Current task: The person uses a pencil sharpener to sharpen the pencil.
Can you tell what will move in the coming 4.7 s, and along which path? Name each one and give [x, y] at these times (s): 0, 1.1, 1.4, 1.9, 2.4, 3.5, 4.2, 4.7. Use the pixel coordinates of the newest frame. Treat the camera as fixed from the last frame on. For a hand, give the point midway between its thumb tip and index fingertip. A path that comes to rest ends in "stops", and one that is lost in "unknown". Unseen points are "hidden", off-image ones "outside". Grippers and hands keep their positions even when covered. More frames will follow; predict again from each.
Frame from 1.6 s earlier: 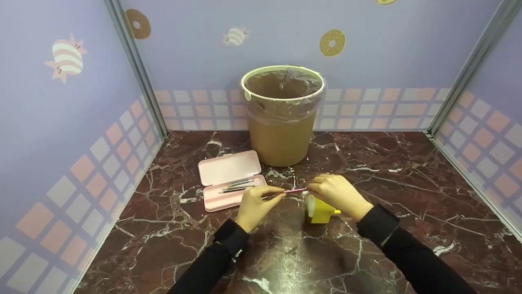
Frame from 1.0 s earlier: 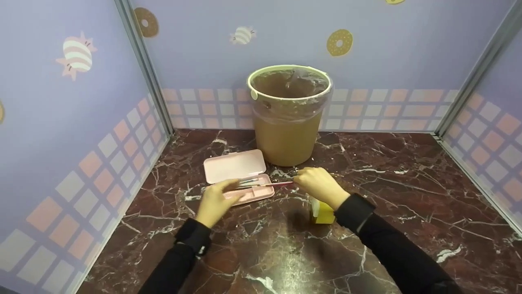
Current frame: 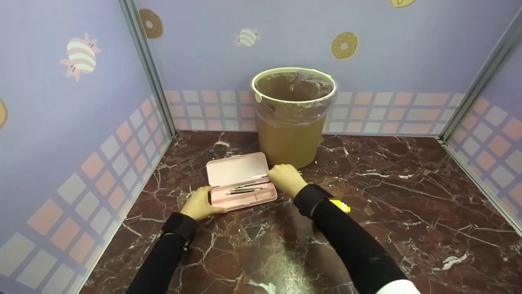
right hand: [272, 175] [259, 179] [259, 179] [259, 179] [258, 179] [283, 184] [324, 205] [326, 207]

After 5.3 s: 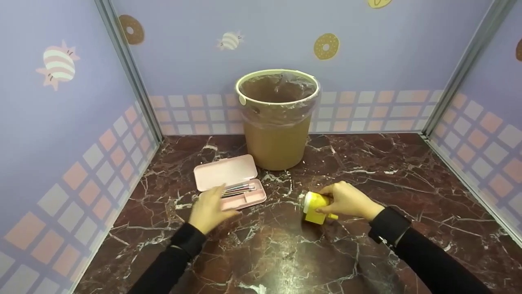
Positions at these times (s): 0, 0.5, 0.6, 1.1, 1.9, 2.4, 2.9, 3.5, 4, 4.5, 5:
yellow hand-crank pencil sharpener: [316, 207] [311, 198] [310, 197] [308, 197] [308, 200] [305, 205] [306, 208] [308, 202] [304, 197] [302, 198] [299, 206]
left hand: [230, 195] [289, 200] [294, 201] [301, 202] [300, 204] [298, 212] [299, 214] [291, 206] [297, 203] [296, 201] [291, 207]
right hand: [315, 204] [310, 193] [309, 192] [307, 193] [305, 195] [308, 200] [305, 204] [306, 199] [303, 195] [302, 197] [304, 208]

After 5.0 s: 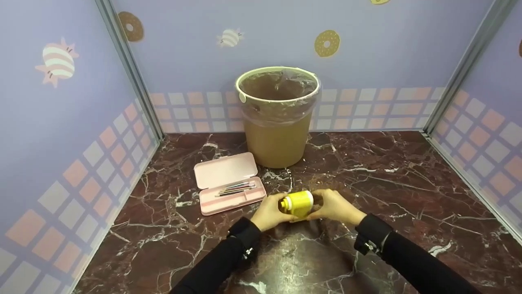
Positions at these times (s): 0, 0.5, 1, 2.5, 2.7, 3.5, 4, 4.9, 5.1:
translucent yellow shavings drawer: hidden hidden hidden [311, 215] [319, 213] [337, 177] [343, 105] [295, 78] [290, 79]
right hand: [304, 205] [301, 209] [300, 209] [312, 210] [321, 210] [337, 174] [344, 105] [297, 78] [290, 75]

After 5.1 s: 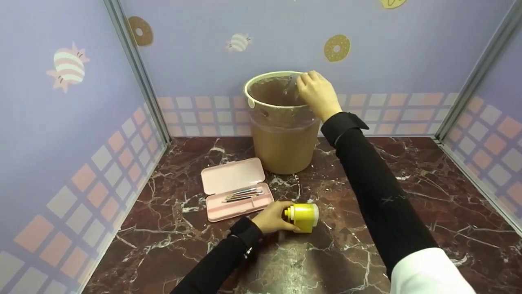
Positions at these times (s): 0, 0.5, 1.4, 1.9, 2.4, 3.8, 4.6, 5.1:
translucent yellow shavings drawer: [300, 85] [295, 85] [299, 87] [314, 83] [315, 83] [329, 165] [331, 219] [326, 223]
right hand: [300, 81] [293, 86] [297, 86] [314, 77] [315, 81] [332, 164] [333, 216] [328, 217]

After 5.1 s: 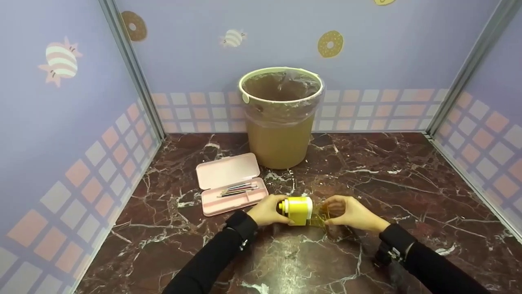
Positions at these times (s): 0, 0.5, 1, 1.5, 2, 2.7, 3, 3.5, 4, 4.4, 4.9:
yellow hand-crank pencil sharpener: [299, 210] [299, 209] [298, 209] [298, 210] [298, 209] [299, 209] [299, 209] [321, 195] [358, 181] [381, 177] [385, 178]
translucent yellow shavings drawer: [320, 216] [315, 216] [311, 218] [308, 220] hidden hidden hidden hidden hidden hidden hidden
left hand: [290, 211] [291, 211] [290, 211] [290, 211] [290, 211] [291, 211] [291, 211] [285, 186] [255, 163] [248, 157] [251, 158]
right hand: [321, 210] [317, 210] [309, 211] [304, 211] [302, 211] [300, 211] [300, 210] [325, 197] [361, 185] [380, 183] [385, 182]

